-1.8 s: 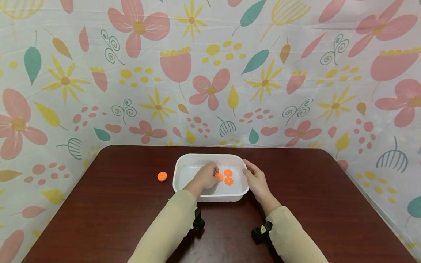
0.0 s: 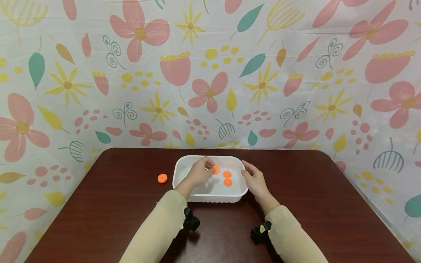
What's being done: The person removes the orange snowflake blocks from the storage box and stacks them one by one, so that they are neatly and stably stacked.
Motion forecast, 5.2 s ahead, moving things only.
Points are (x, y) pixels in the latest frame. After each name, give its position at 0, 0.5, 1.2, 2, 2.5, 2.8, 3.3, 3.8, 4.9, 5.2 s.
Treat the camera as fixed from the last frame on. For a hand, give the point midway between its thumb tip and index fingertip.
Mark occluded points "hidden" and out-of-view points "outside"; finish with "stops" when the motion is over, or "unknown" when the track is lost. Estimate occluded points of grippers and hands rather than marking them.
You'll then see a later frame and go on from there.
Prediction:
orange snowflake block: (216, 169) (211, 170) (203, 168) (195, 168) (190, 166) (185, 166) (176, 166) (169, 168) (162, 174) (162, 175)
left hand: (222, 168) (217, 167) (208, 166) (200, 165) (194, 164) (190, 162) (181, 163) (173, 165) (166, 171) (166, 172)

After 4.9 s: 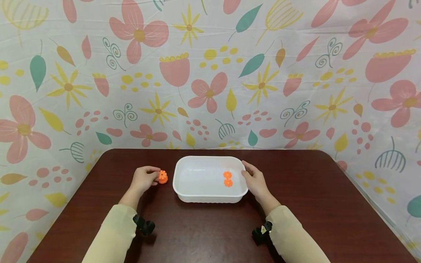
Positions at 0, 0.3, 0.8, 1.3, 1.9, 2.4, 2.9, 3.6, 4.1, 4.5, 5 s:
left hand: (166, 171) (166, 172) (166, 174) (166, 175) (167, 170) (177, 164) (189, 162) (204, 165) (214, 168) (222, 170) (229, 173)

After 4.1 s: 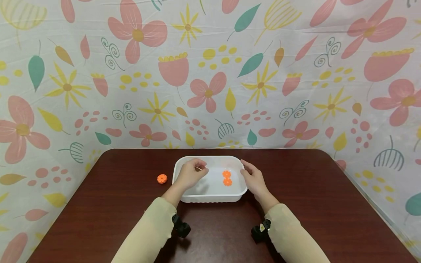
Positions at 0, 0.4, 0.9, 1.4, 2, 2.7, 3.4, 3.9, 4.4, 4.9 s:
orange snowflake block: (227, 182) (227, 182) (227, 182) (227, 182) (227, 182) (228, 182) (227, 180) (227, 176) (227, 173) (224, 172)
left hand: (214, 167) (221, 170) (228, 172) (234, 172) (234, 178) (233, 183) (231, 180) (232, 175) (231, 173) (229, 172)

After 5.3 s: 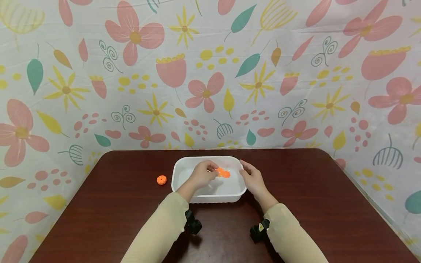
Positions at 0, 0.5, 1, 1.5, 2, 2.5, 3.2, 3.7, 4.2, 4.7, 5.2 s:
orange snowflake block: (220, 172) (213, 170) (206, 167) (197, 166) (183, 164) (168, 164) (159, 169) (159, 176) (161, 178) stops
left hand: (225, 171) (219, 169) (211, 167) (203, 167) (189, 164) (173, 162) (164, 167) (165, 173) (165, 175) (164, 176) (163, 171)

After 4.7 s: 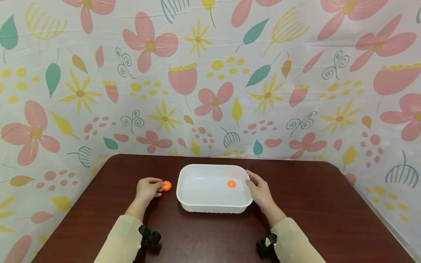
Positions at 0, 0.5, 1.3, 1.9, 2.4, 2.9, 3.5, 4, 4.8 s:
left hand: (169, 182) (169, 177) (184, 169) (197, 168) (205, 168) (216, 172) (227, 176) (233, 177) (239, 182)

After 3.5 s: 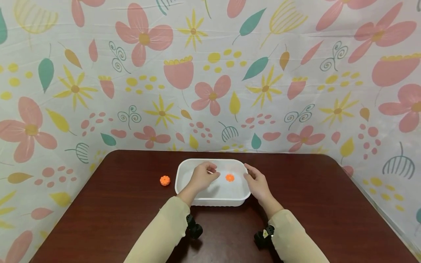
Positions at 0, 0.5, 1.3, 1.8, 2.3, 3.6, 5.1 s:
orange snowflake block: (230, 178) (230, 178) (230, 178) (232, 180) (232, 180) (229, 179) (213, 176)
left hand: (225, 171) (231, 171) (237, 176) (238, 179) (238, 181) (233, 179) (218, 173)

